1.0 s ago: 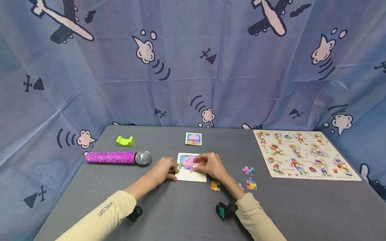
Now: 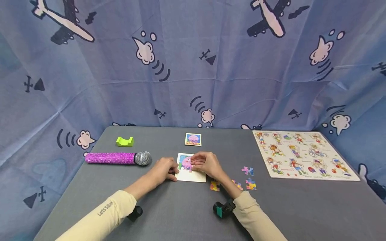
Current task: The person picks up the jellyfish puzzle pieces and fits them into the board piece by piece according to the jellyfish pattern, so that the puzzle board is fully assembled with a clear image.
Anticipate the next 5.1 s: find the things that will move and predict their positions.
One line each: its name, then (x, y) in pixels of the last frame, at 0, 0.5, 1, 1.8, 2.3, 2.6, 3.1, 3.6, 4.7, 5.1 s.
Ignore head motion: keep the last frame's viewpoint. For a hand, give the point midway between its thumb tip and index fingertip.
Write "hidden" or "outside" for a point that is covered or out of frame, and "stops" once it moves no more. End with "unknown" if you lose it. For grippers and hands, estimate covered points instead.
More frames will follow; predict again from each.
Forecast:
pink and blue puzzle piece: (248, 171) (248, 171) (248, 171) (248, 171) (246, 169) (241, 169) (228, 166) (212, 165) (201, 167) (201, 167)
right hand: (197, 164) (208, 160) (229, 160) (257, 170) (257, 169) (251, 167) (238, 165) (222, 164) (208, 166) (209, 165)

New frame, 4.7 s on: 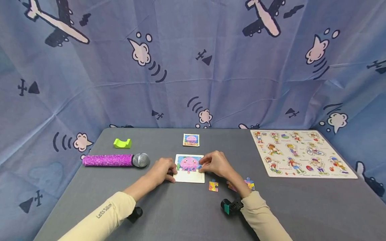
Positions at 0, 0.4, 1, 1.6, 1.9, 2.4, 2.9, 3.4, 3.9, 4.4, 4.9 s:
yellow and orange corner puzzle piece: (213, 186) (213, 186) (213, 186) (213, 186) (213, 186) (213, 186) (213, 186) (213, 181) (207, 177) (196, 175) (184, 174)
right hand: (206, 166) (207, 166) (205, 166) (203, 166) (210, 164) (223, 177) (222, 185) (223, 182) (217, 177) (206, 173) (193, 173)

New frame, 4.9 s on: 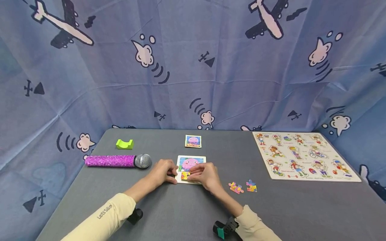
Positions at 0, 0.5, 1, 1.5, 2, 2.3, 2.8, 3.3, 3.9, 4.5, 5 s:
pink and yellow edge puzzle piece: (236, 187) (236, 187) (236, 187) (236, 187) (236, 187) (236, 187) (236, 188) (236, 188) (231, 182) (219, 178) (202, 177)
right hand: (195, 174) (191, 174) (191, 173) (188, 173) (191, 174) (196, 171) (228, 177) (244, 188) (241, 182) (228, 177) (212, 176)

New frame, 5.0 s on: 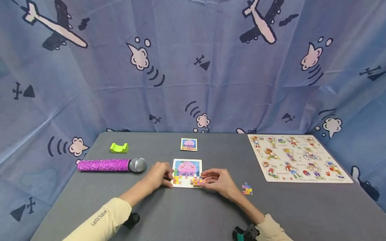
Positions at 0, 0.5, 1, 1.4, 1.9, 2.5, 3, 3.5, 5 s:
pink and yellow edge puzzle piece: (198, 181) (187, 179) stops
blue, yellow and pink corner puzzle piece: (247, 189) (247, 189) (247, 189) (247, 189) (247, 189) (247, 189) (247, 189) (247, 189) (229, 183)
right hand: (208, 179) (196, 177) (195, 178) (195, 178) (194, 176) (195, 175) (219, 174) (245, 178) (238, 183)

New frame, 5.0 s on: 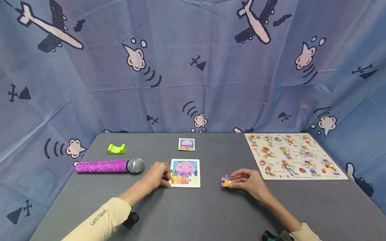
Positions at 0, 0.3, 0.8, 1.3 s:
blue, yellow and pink corner puzzle piece: (226, 181) (217, 178) (200, 176) (194, 179)
right hand: (235, 181) (226, 178) (210, 176) (202, 178)

